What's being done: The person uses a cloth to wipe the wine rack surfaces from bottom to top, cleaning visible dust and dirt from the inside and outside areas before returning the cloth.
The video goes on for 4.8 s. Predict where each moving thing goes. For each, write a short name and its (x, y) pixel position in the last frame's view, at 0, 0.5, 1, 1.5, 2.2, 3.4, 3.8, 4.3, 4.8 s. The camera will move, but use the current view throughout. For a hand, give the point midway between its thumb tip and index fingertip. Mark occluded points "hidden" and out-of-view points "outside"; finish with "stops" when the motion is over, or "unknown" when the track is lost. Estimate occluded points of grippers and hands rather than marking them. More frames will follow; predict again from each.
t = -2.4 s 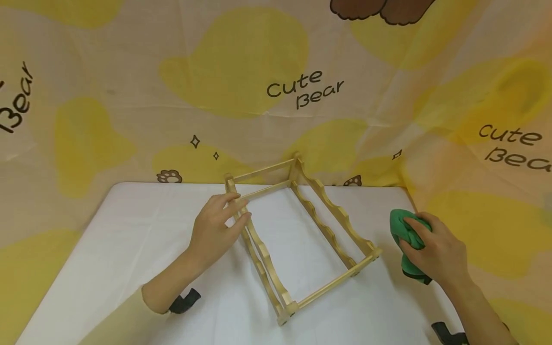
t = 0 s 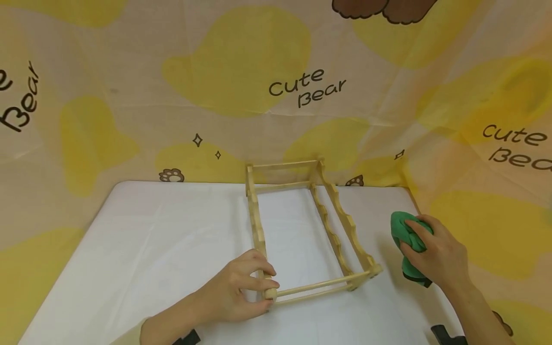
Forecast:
green cloth: (411, 246) (410, 248) (405, 257) (392, 278) (353, 308) (325, 308) (305, 307) (280, 308) (296, 307)
left hand: (272, 299) (264, 280) (261, 273) stops
right hand: (403, 231) (402, 236) (397, 248) (385, 276) (345, 312) (311, 306) (292, 304) (265, 304) (280, 302)

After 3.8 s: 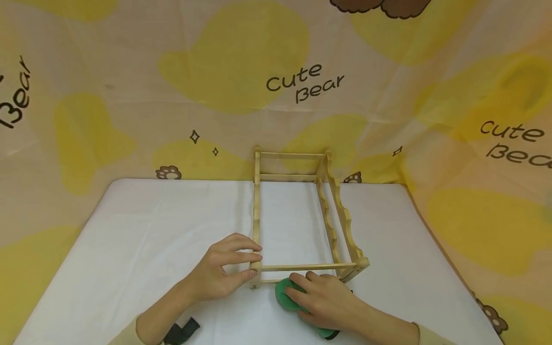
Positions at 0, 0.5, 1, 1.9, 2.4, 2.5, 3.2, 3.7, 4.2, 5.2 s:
green cloth: (303, 304) (278, 304) (293, 304) (344, 306) (362, 304) (364, 302) (377, 292) (362, 291) (330, 290) (283, 289)
right hand: (290, 301) (263, 301) (278, 299) (328, 300) (351, 300) (354, 299) (368, 290) (354, 290) (319, 287) (268, 287)

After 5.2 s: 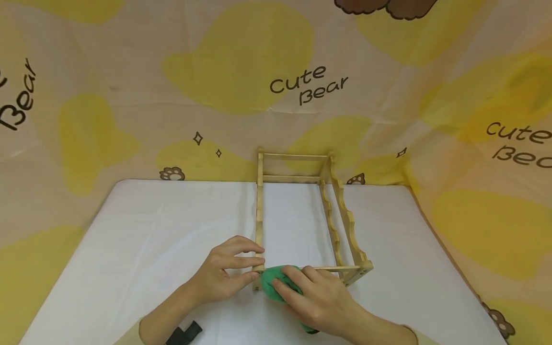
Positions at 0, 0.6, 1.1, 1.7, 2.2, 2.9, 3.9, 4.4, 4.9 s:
wooden wine rack: (304, 219) (303, 220) (304, 220) (304, 219) (304, 220) (302, 222) (296, 235) (294, 234) (287, 226)
green cloth: (288, 292) (317, 293) (342, 292) (365, 293) (384, 293) (406, 276) (409, 265) stops
left hand: (259, 270) (261, 271) (263, 271) (265, 271) (266, 271) (260, 272) (225, 254) (217, 230) (210, 207)
right hand: (273, 291) (305, 291) (333, 290) (356, 290) (376, 290) (397, 267) (400, 253) stops

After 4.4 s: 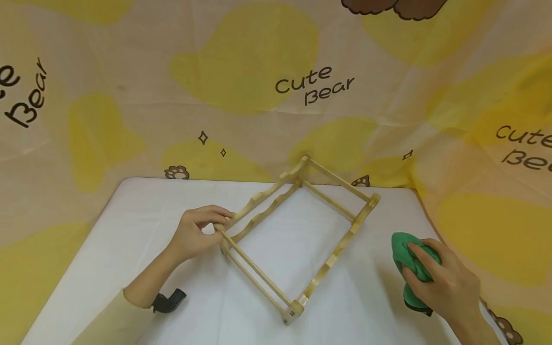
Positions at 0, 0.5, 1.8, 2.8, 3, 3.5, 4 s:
wooden wine rack: (298, 235) (291, 227) (294, 220) (295, 221) (298, 223) (301, 227) (301, 227)
green cloth: (415, 269) (412, 268) (415, 267) (417, 262) (419, 260) (421, 245) (418, 234)
left hand: (220, 229) (214, 206) (247, 245) (251, 270) (249, 272) (234, 265) (228, 256)
right hand: (407, 257) (404, 255) (407, 253) (410, 247) (411, 244) (417, 229) (414, 217)

